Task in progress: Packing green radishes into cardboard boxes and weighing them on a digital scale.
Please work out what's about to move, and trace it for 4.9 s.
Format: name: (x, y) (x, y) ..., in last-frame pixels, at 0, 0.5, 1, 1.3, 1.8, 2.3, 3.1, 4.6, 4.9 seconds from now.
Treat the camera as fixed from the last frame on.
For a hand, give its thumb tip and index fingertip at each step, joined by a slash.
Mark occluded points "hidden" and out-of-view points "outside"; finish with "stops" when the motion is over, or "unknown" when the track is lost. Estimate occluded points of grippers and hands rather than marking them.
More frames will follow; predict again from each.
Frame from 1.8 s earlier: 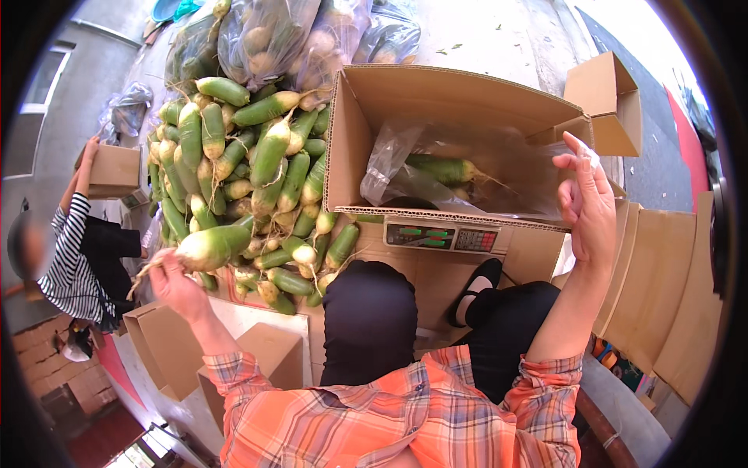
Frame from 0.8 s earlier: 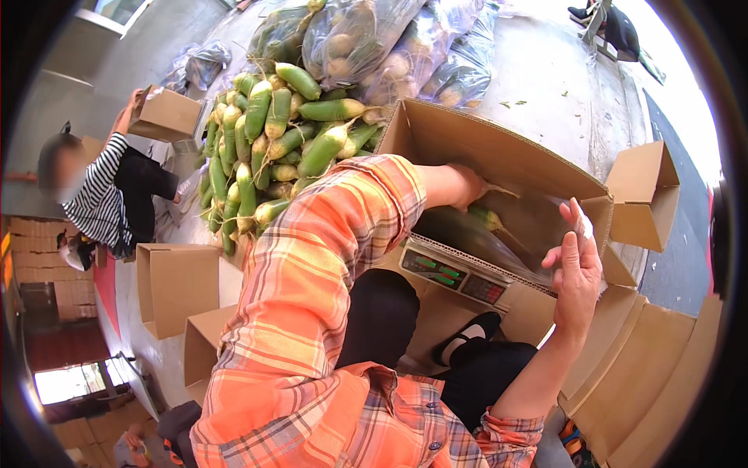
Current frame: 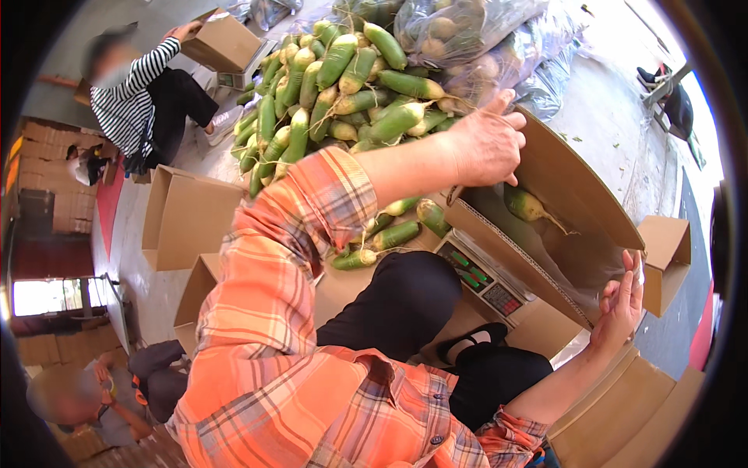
green radish: hidden (324, 164) (324, 164) (324, 164) (316, 177) (415, 99) hidden hidden hidden
clear plastic liner bag: (549, 240) (551, 221) (558, 223) (561, 228) (538, 224) (554, 229) (555, 241) (537, 235) (539, 229)
left hand: (507, 181)/(492, 160) (377, 220)/(378, 209) (294, 185)/(298, 185) (284, 162)/(289, 165) (288, 163)/(298, 171) (267, 8)/(262, 67) (539, 268)/(540, 256) (414, 118)/(414, 120) (452, 99)/(450, 101)
right hand: (632, 273)/(638, 254) (626, 270)/(630, 254) (626, 271)/(632, 257) (623, 272)/(629, 258) (623, 269)/(624, 253) (623, 272)/(619, 251) (609, 272)/(603, 254) (606, 274)/(614, 257) (603, 276)/(611, 260)

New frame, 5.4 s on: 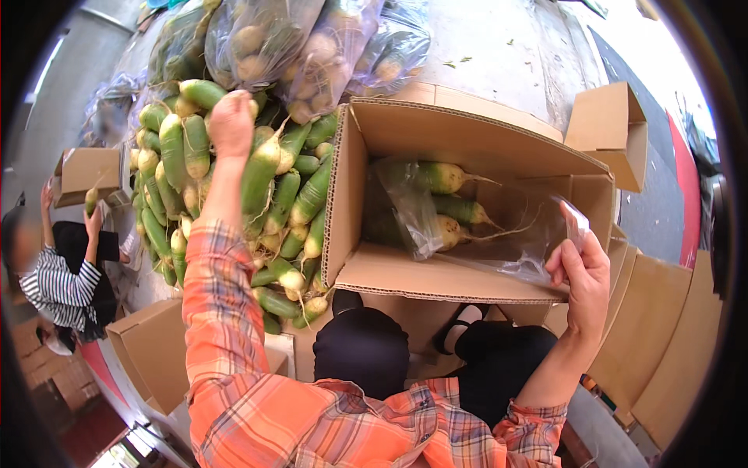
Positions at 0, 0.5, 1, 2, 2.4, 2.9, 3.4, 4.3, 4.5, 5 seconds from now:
green radish: (240, 108) (280, 117) (441, 183) (437, 190) stops
green radish: (184, 251) (184, 251) (184, 251) (184, 251) (183, 237) (182, 270) (184, 313) (518, 205) (528, 200) (498, 196)
clear plastic liner bag: (473, 222) (488, 236) (503, 250) (487, 219) (502, 216) (473, 220) (485, 233) (513, 258) (508, 257) (491, 246)
left hand: (245, 94)/(247, 93) (39, 131)/(88, 82) (474, 209)/(473, 205) (193, 262)/(199, 256) (186, 238)/(183, 234) (190, 242)/(185, 242) (145, 321)/(148, 320) (535, 190)/(528, 188) (552, 186)/(548, 182) (493, 190)/(491, 176)

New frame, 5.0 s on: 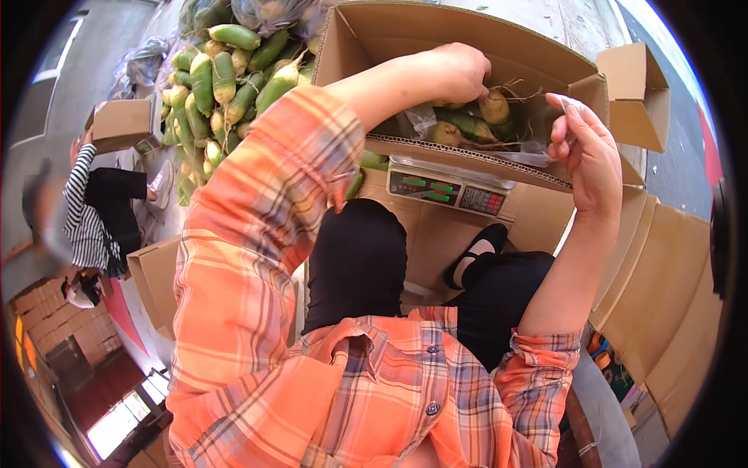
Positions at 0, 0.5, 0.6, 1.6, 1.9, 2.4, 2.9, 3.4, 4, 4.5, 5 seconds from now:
green radish: (299, 193) (299, 193) (299, 193) (299, 193) (299, 193) (299, 193) (299, 193) (299, 193) (275, 204) (308, 6) (507, 145)
clear plastic liner bag: (473, 129) (470, 118) (471, 118) (469, 116) (481, 113) (500, 108) (499, 114) (497, 114) (461, 116) stops
left hand: (479, 89)/(479, 81) (372, 103)/(378, 101) (364, 90)/(365, 82) (283, 205)/(284, 205) (306, 193)/(305, 192) (367, 166)/(360, 163) (327, 153)/(323, 150) (326, 237)/(322, 235) (259, 213)/(262, 213) (129, 88)/(170, 46) (505, 134)/(498, 119)
right hand: (569, 106)/(550, 98) (572, 101)/(554, 91) (579, 100)/(561, 87) (590, 114)/(584, 93) unknown

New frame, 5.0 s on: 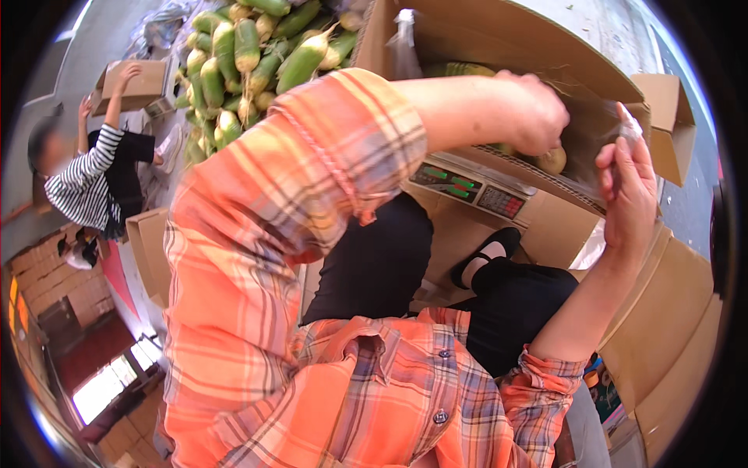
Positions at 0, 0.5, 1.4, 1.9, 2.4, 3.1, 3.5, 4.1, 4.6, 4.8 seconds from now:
green radish: (547, 157) (541, 154) (530, 150) stops
green radish: (282, 212) (282, 212) (242, 193) outside (595, 131) (574, 159) (553, 159) stops
clear plastic liner bag: (514, 117) (515, 118) (508, 112) (521, 106) (534, 105) (535, 100) (527, 104) (524, 116) (525, 108) (510, 110)
left hand: (553, 147)/(546, 130) (254, 184)/(260, 181) (181, 204)/(194, 214) unknown
right hand: (620, 140)/(618, 111) (634, 147)/(635, 122) (626, 147)/(626, 120) (619, 155)/(615, 126) (625, 151)/(623, 122) (627, 148)/(624, 121) (626, 148)/(621, 122) (624, 147)/(621, 120) (629, 153)/(626, 126) (626, 147)/(620, 123)

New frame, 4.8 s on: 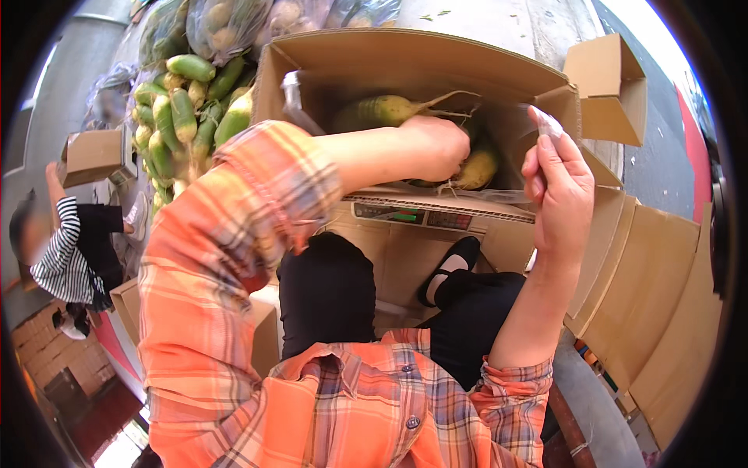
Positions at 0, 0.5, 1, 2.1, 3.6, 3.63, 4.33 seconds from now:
green radish: (263, 252) (263, 252) (263, 252) (189, 246) (493, 127) stops
clear plastic liner bag: (409, 140) (428, 142) (461, 131) (416, 138) (438, 137) (438, 135) (470, 132)
left hand: (453, 171)/(448, 165) (170, 158)/(176, 145) (247, 265)/(249, 267) (130, 280)/(143, 298) (178, 198)/(184, 193) (189, 213)/(194, 208) (281, 217)/(282, 216)
right hand: (543, 138)/(534, 114) (567, 138)/(557, 117) (580, 135)/(569, 119) (551, 138)/(537, 123) (580, 134)/(568, 114) (580, 133)/(568, 113) (589, 134)/(584, 115)

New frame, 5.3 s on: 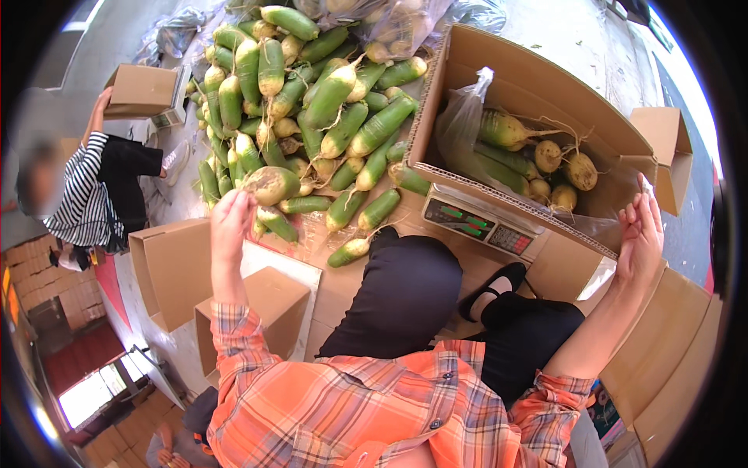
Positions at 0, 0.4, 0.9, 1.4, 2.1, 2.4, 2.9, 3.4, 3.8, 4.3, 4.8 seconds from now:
thick green radish: (271, 185) (339, 149) (464, 138) (473, 141) stops
green radish with dark blemish: hidden hidden hidden hidden (323, 149) (301, 166) (375, 136) (444, 151) (456, 157) (354, 160) (279, 202)
clear plastic liner bag: (526, 164) (526, 161) (531, 170) (523, 165) (518, 162) (523, 163) (539, 170) (554, 178) (552, 178) (526, 163) (528, 163)
left hand: (240, 198)/(249, 205) (186, 172)/(224, 160) (523, 125)/(508, 111) (271, 123)/(274, 119) (302, 163)/(301, 172) (240, 177)/(250, 191) (137, 132)/(201, 115) (237, 75)/(319, 59) (277, 67)/(345, 57) (178, 178)/(217, 184) (191, 244)/(209, 259)
right hand: (641, 192)/(636, 172) (632, 186)/(629, 168) (633, 183)/(629, 165) (632, 185)/(627, 164) (632, 188)/(629, 170) (635, 184)/(628, 168) (623, 173)/(614, 171) (627, 174)/(615, 174) (626, 171)/(614, 175) (620, 171)/(611, 169) (622, 187)/(612, 189)

